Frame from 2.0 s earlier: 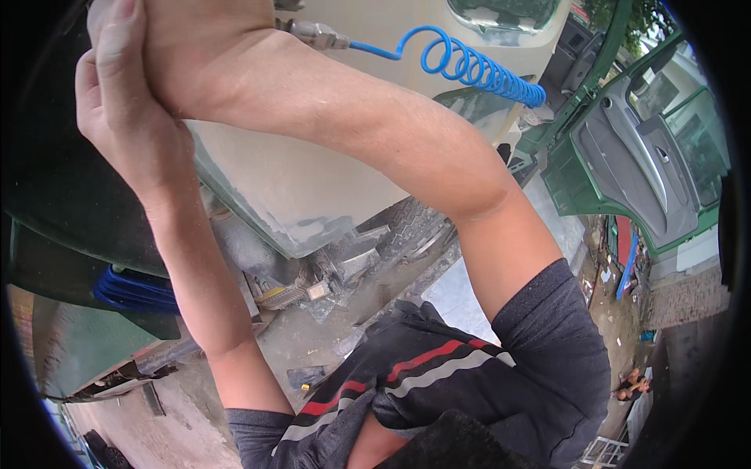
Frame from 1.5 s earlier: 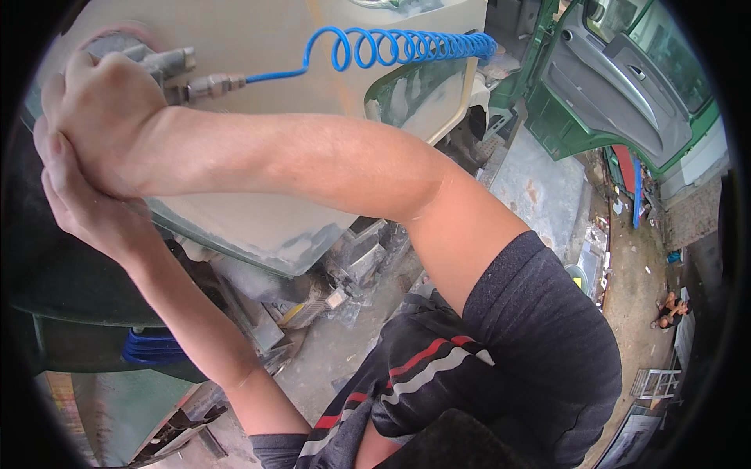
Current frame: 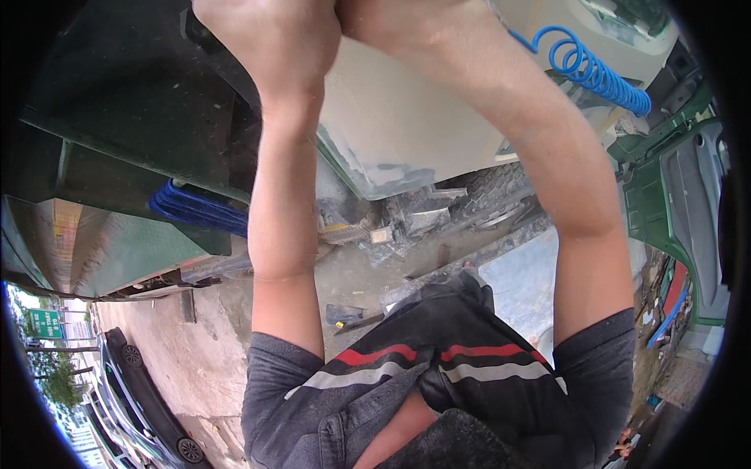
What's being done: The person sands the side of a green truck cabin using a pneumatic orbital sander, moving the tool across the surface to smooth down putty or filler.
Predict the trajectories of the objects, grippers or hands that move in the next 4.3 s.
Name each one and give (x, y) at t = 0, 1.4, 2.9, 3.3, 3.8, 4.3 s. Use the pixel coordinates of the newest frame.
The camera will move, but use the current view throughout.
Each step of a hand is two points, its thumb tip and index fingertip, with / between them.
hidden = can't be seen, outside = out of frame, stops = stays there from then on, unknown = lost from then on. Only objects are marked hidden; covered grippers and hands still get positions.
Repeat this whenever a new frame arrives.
pneumatic orbital sander with pink disc and blue coiled hose: hidden hidden (374, 135) (350, 91) outside hidden
left hand: outside outside (387, 187)/(362, 171) (366, 152)/(337, 136) outside unknown
right hand: outside outside (360, 168)/(351, 155) (330, 131)/(337, 131) outside unknown

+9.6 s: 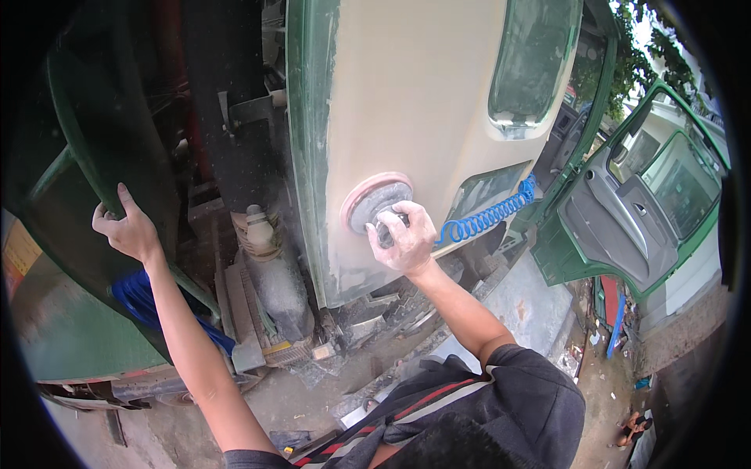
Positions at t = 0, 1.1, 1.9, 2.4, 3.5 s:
pneumatic orbital sander with pink disc and blue coiled hose: (383, 209) (379, 204) (395, 127) outside (438, 72)
right hand: (373, 222)/(382, 215) (370, 214)/(378, 205) (390, 134)/(404, 120) outside (438, 76)/(455, 61)

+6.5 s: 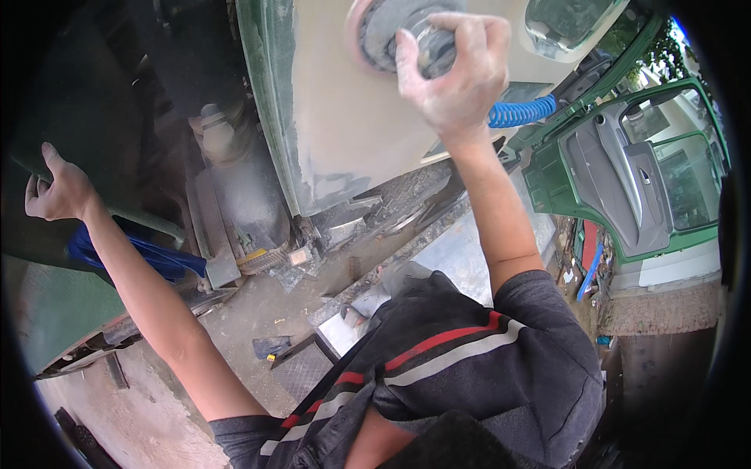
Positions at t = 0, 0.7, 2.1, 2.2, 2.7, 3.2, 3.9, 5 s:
pneumatic orbital sander with pink disc and blue coiled hose: (408, 33) hidden outside outside (438, 58) (427, 97) (420, 99) (433, 59)
left hand: (52, 140)/(39, 178) (51, 133)/(37, 170) (43, 141)/(34, 170) (42, 144)/(33, 172) (62, 161)/(50, 173) (422, 141)/(401, 124) (413, 138)/(395, 125) (424, 104)/(415, 103)

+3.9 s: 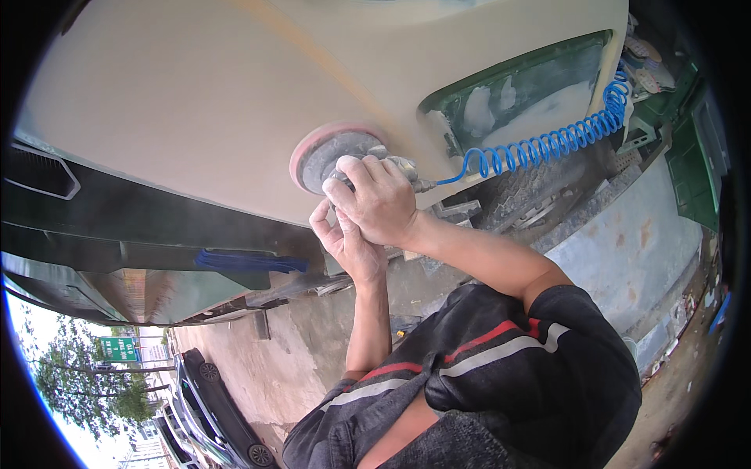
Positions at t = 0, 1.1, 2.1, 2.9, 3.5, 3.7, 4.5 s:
pneumatic orbital sander with pink disc and blue coiled hose: (343, 164) (315, 132) (178, 82) (324, 136) (246, 95) (200, 85) hidden
left hand: (335, 210)/(326, 197) (314, 189)/(316, 185) (186, 96)/(196, 91) (327, 181)/(322, 156) (266, 134)/(246, 118) (213, 120)/(200, 103) unknown
right hand: (338, 200)/(334, 184) (316, 179)/(314, 162) (193, 88)/(189, 68) (331, 185)/(294, 168) (258, 137)/(227, 119) (216, 122)/(182, 102) unknown

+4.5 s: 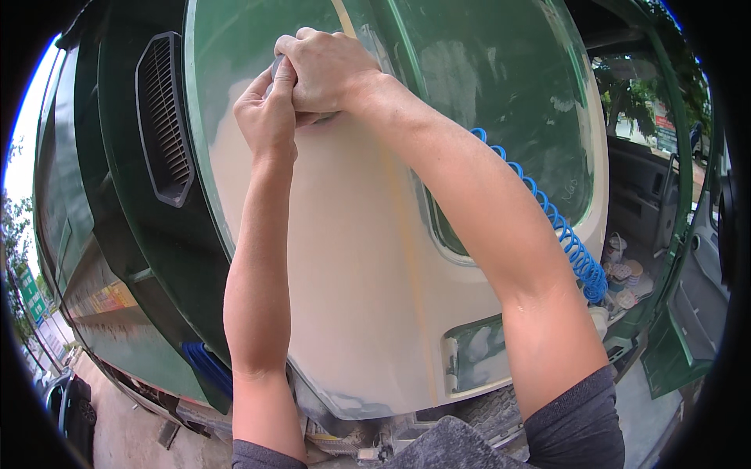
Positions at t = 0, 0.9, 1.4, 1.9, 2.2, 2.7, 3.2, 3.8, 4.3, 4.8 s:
pneumatic orbital sander with pink disc and blue coiled hose: (303, 84) (323, 144) (338, 185) (331, 193) (330, 213) (346, 232) (348, 245) (360, 262) (366, 282) (369, 299)
left hand: (284, 59)/(288, 60) (297, 78)/(308, 92) (317, 128)/(319, 136) (331, 181)/(318, 177) (339, 210)/(331, 207) (351, 247)/(337, 244) (344, 268)/(334, 262) (354, 291)/(341, 282) (361, 312)/(346, 297) (366, 329)/(351, 313)
right hand: (293, 82)/(292, 60) (292, 107)/(298, 78) (310, 155)/(315, 125) (325, 202)/(318, 173) (326, 225)/(319, 198) (341, 257)/(333, 227) (341, 273)/(335, 250) (350, 295)/(344, 270) (357, 311)/(352, 288) (359, 329)/(359, 306)

